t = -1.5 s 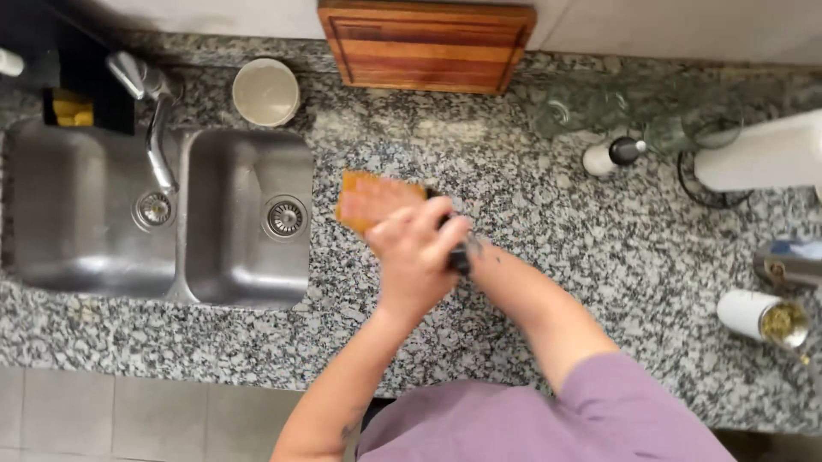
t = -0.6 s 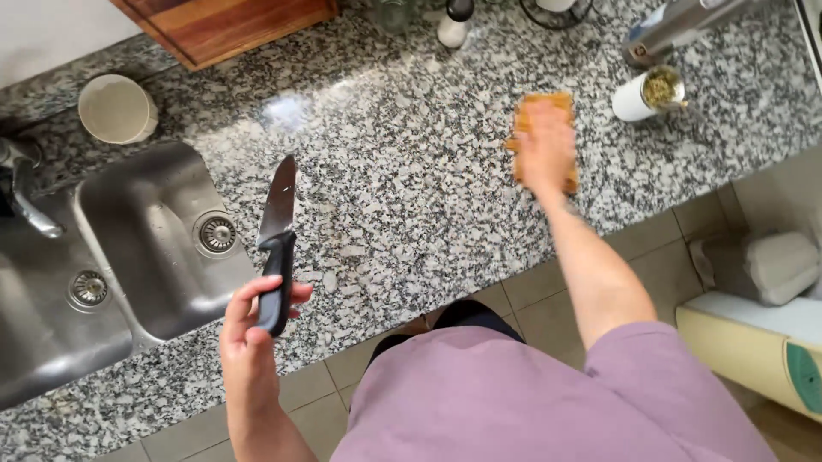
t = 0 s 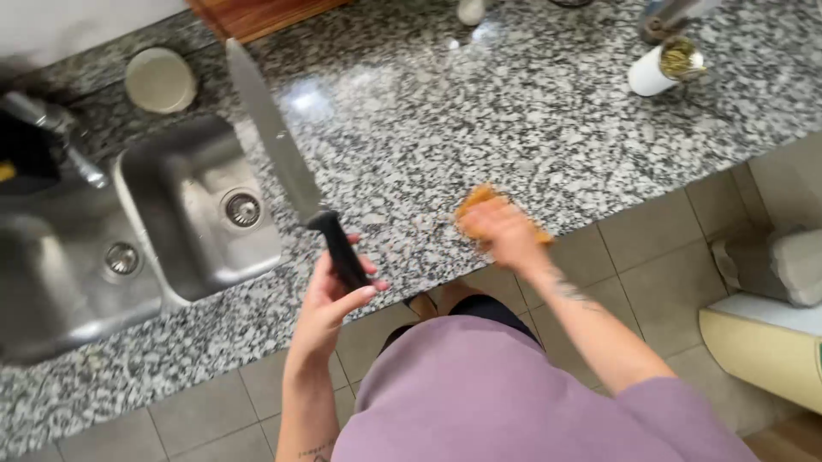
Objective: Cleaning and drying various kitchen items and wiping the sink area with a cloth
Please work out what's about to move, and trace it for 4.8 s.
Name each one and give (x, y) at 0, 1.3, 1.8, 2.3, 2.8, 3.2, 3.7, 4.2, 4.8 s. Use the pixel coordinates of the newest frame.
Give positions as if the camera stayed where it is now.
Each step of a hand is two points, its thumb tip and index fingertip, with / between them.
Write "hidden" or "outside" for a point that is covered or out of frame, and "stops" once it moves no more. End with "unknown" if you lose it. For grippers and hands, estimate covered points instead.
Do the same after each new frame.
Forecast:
orange cloth: (485, 212) (405, 178) (454, 158) (415, 207) (366, 212) (363, 207) (416, 206) (369, 192) (374, 199)
black-handled kitchen knife: (298, 173) (420, 152) (382, 163) (366, 148) (377, 148) (390, 149) (400, 180) (397, 143) (268, 246)
left hand: (374, 290)/(353, 238) (414, 268)/(397, 264) (388, 283)/(381, 269) (382, 277)/(371, 261) (389, 280)/(376, 267) (390, 283)/(375, 263) (374, 306)/(360, 279) (402, 272)/(381, 258) (298, 326)/(294, 334)
right hand: (469, 236)/(460, 222) (377, 169)/(396, 152) (504, 93)/(444, 90) (429, 159)/(388, 164) (392, 177)/(347, 190) (348, 233)/(350, 204) (396, 236)/(399, 215) (354, 205)/(366, 195) (420, 256)/(372, 186)

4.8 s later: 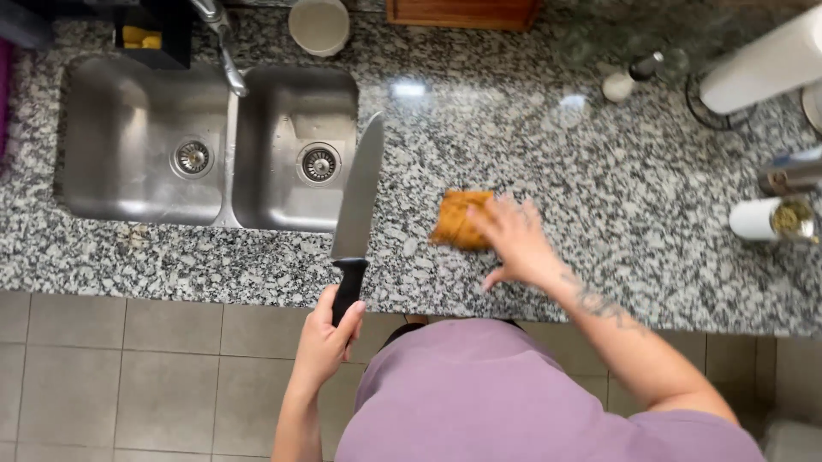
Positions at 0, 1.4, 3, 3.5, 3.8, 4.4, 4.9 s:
orange cloth: (464, 218) (672, 169) (738, 180) outside outside outside (757, 293)
black-handled kitchen knife: (357, 218) (411, 183) (450, 135) stops
white mate cup with metal straw: (771, 219) (771, 219) (771, 219) (751, 215) (654, 199) (651, 188) (651, 188)
left hand: (361, 305)/(352, 311) (425, 240)/(406, 219) (664, 266)/(650, 236) (819, 238)/outside (729, 216)/(717, 166) (723, 230)/(704, 174) (595, 330)/(589, 318)
right hand: (480, 288)/(469, 207) (633, 180)/(656, 160) (731, 193)/(729, 175) (799, 289)/(781, 264) outside outside (686, 296)/(714, 275)

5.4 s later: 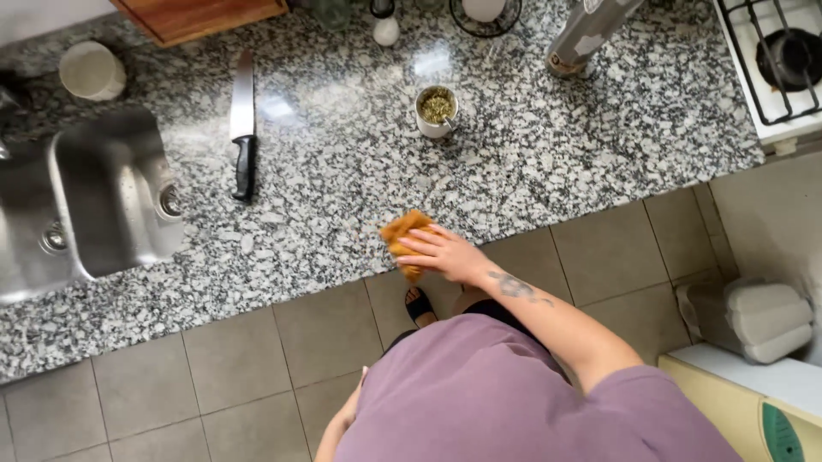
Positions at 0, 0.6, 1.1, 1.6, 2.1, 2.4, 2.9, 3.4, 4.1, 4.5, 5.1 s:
orange cloth: (408, 239) (665, 68) (652, 84) stops
left hand: (363, 379)/(365, 377) (420, 304)/(419, 304) (404, 358)/(406, 357) unknown
right hand: (419, 265)/(399, 257) (625, 97)/(640, 71) (459, 241)/(449, 242) (366, 287)/(359, 292) (296, 369)/(286, 366) (254, 387)/(255, 386) (30, 412)/(30, 412) outside outside outside outside

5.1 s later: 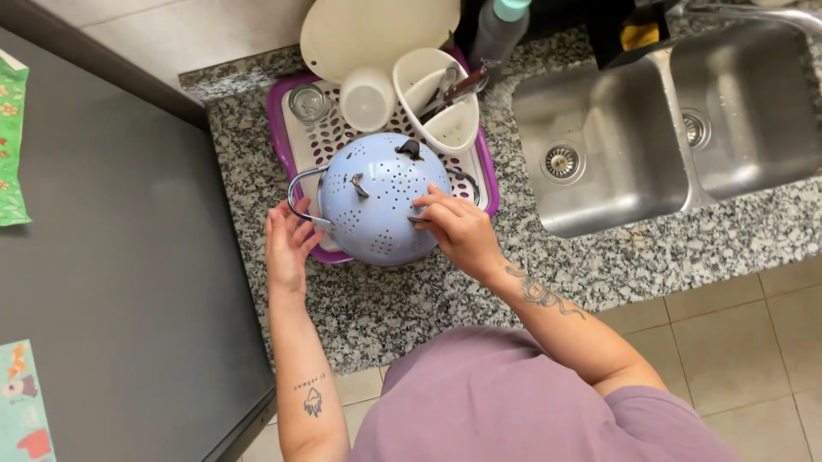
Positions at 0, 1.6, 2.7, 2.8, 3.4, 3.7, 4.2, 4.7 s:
light blue colander: (384, 199) (716, 155) outside outside outside outside (751, 178) (694, 183)
left hand: (270, 209)/(291, 202) outside outside outside outside outside outside outside
right hand: (413, 219)/(423, 223) outside outside outside outside unknown

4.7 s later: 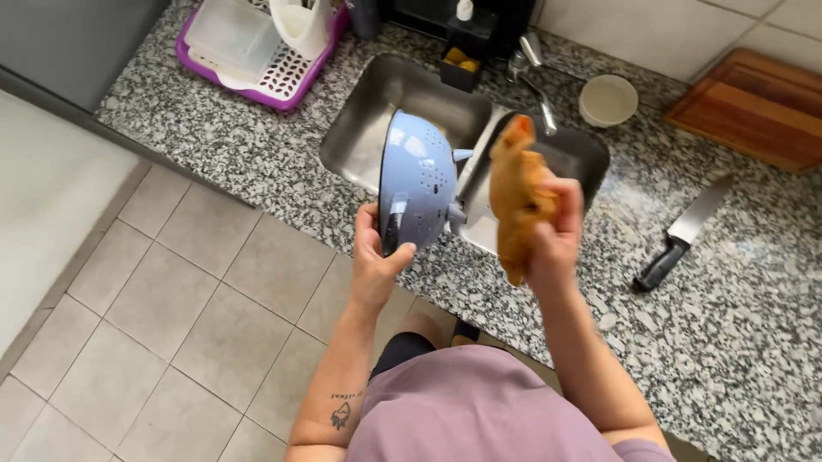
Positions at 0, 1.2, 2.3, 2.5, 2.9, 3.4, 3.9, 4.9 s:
orange cloth: (520, 199) (289, 83) (409, 56) (357, 89) outside (439, 92) (443, 95) (473, 69)
light blue colander: (419, 182) (319, 43) (346, 55) (318, 26) (310, 16) (337, 45) (381, 72) (402, 82)
left hand: (416, 246)/(390, 214) (267, 107)/(276, 66) (300, 120)/(313, 70) (299, 98)/(303, 52) (273, 58)/(313, 47) (236, 47)/(266, 20) (333, 151)/(357, 141) (361, 138)/(368, 93)
right hand: (526, 220)/(546, 191) (291, 131)/(288, 106) (421, 52)/(433, 45) (378, 79)/(379, 69) (312, 50)/(309, 4) (437, 133)/(438, 129) (434, 95)/(453, 78) (481, 80)/(500, 66)

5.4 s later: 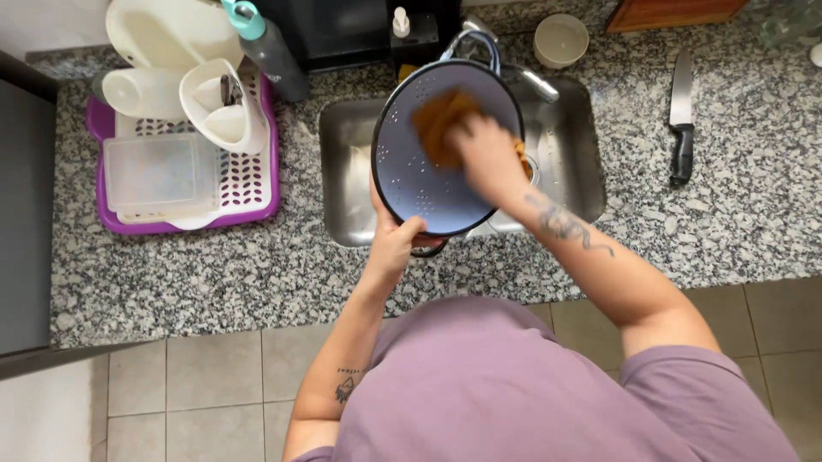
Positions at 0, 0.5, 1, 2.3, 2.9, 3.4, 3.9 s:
orange cloth: (447, 126) (460, 128) (409, 216) (633, 206) (612, 202) (281, 195) (302, 212)
light blue colander: (446, 151) (447, 179) (442, 166) (691, 139) (658, 141) hidden hidden
left hand: (421, 226)/(379, 171) (410, 240)/(374, 181) (400, 224)/(363, 167) (476, 239)/(452, 211) (404, 247)/(398, 224) (281, 213)/(274, 197) (126, 95)/(125, 83)
right hand: (466, 160)/(444, 150) (444, 142)/(437, 142) (435, 224)/(416, 214) (664, 195)/(656, 198) (645, 177)/(611, 173) (299, 191)/(308, 184) (332, 178)/(295, 187)

